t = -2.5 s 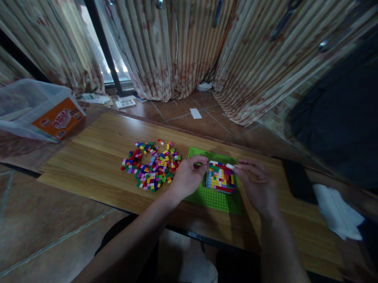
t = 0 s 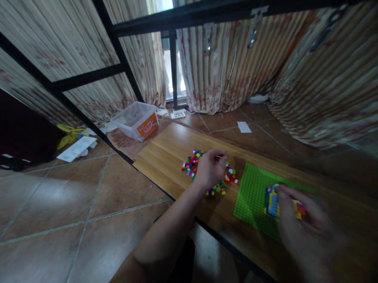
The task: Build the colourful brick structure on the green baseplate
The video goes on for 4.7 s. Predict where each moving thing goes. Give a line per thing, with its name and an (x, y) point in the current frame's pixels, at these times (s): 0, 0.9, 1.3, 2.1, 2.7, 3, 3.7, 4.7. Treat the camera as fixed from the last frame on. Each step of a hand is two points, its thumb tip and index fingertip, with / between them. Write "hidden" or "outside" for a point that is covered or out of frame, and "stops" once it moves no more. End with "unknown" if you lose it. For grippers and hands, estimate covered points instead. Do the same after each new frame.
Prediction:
long red brick: hidden hidden hidden (254, 186) (331, 200) (287, 197) (276, 202) (275, 197)
left hand: (224, 156)/(228, 154) (193, 161)/(194, 160) (193, 158)/(195, 159) (257, 183)/(253, 178) (268, 189)/(267, 187) (273, 191)/(274, 191) (270, 193)/(277, 194) (269, 194)/(277, 196)
right hand: (276, 197)/(274, 190) (198, 204)/(192, 194) (203, 201)/(197, 196) (255, 190)/(251, 184) (346, 210)/(334, 206) (303, 206)/(296, 203) (275, 205)/(271, 198) (279, 203)/(275, 193)

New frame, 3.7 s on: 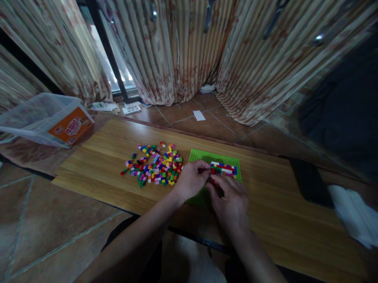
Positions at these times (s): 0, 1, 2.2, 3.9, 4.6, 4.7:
left hand: (208, 173)/(213, 173) (208, 175)/(214, 175) (202, 169)/(210, 169) (133, 143)/(137, 140) (148, 152)/(147, 145) (148, 151)/(149, 145)
right hand: (210, 183)/(209, 178) (212, 181)/(211, 172) (221, 185)/(219, 175) unknown

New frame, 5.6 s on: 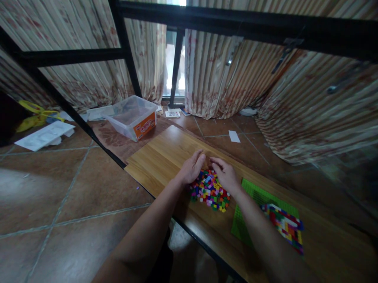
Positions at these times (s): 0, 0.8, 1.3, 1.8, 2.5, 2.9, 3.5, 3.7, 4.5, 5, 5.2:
small orange brick: hidden hidden hidden (235, 178) (293, 218) (302, 226) (301, 219) (300, 219) (297, 220) hidden hidden
left hand: (203, 155)/(204, 150) (196, 156)/(196, 153) (197, 161)/(197, 158) (232, 176)/(233, 176) (288, 223)/(297, 225) (297, 229)/(304, 228) (279, 205)/(277, 204) (280, 207)/(279, 205) stops
right hand: (213, 164)/(207, 159) (207, 172)/(203, 171) (208, 174)/(204, 172) (235, 183)/(234, 174) (294, 226)/(286, 214) (309, 233)/(295, 224) (312, 226)/(296, 220) (310, 226)/(294, 221) (302, 224)/(294, 218) (303, 221)/(295, 214) (303, 221)/(294, 215)

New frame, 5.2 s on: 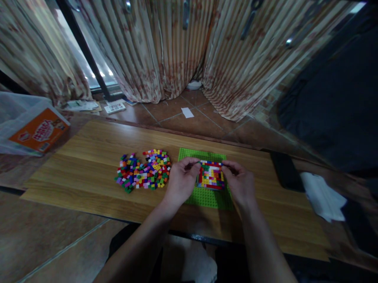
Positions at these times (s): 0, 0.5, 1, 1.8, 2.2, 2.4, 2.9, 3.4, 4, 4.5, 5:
left hand: (201, 165)/(203, 163) (202, 167)/(204, 159) (202, 169)/(205, 160) (193, 171)/(202, 168) (195, 173)/(204, 172) (195, 173)/(205, 172) (195, 174)/(204, 175) (193, 172)/(202, 171) (200, 171)/(206, 161) (192, 168)/(198, 161) (195, 169)/(202, 167)
right hand: (223, 166)/(220, 163) (217, 166)/(211, 163) (209, 167)/(202, 165) (209, 168)/(203, 168) (206, 168)/(204, 169) (206, 169)/(204, 170) (206, 172)/(202, 170) (208, 172)/(203, 169) (205, 171)/(201, 167) (210, 172)/(207, 171) (207, 171)/(204, 172)

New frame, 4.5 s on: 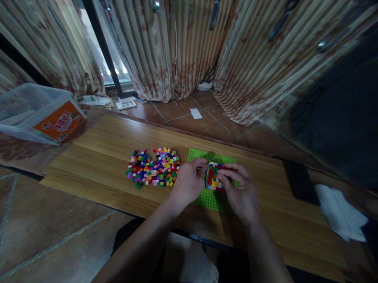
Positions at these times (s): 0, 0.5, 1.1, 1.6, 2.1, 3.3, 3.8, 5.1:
left hand: (202, 169)/(209, 162) (206, 170)/(213, 169) (205, 171)/(212, 169) (192, 161)/(197, 155) (159, 145)/(159, 141) (161, 145)/(159, 144) (165, 146)/(163, 145) (207, 175)/(213, 171)
right hand: (221, 175)/(217, 174) (217, 173)/(214, 174) (217, 177)/(211, 175) (227, 173)/(222, 169) (172, 189)/(170, 184) (173, 180)/(170, 176) (170, 179)/(167, 180) (220, 168)/(218, 172)

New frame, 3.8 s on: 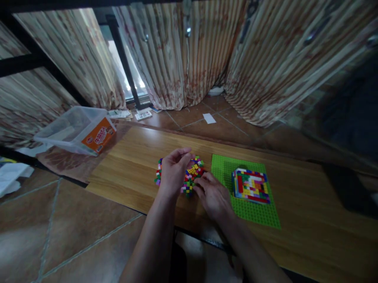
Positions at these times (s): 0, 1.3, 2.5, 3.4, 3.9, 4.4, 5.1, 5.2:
small white brick: hidden hidden hidden hidden (230, 162) (254, 170) (260, 175) (262, 174)
left hand: (196, 153)/(192, 152) (237, 181)/(242, 178) (204, 163)/(202, 160) (200, 165)/(200, 163) (230, 163)/(229, 160) (259, 175)/(249, 171) (267, 178)/(257, 179) (262, 174)/(253, 177)
right hand: (196, 186)/(193, 186) (251, 174)/(249, 178) (259, 173)/(254, 175) (260, 173)/(255, 176) (266, 172)/(260, 170) (258, 174)/(252, 172) (262, 176)/(255, 174) (265, 175)/(258, 173)

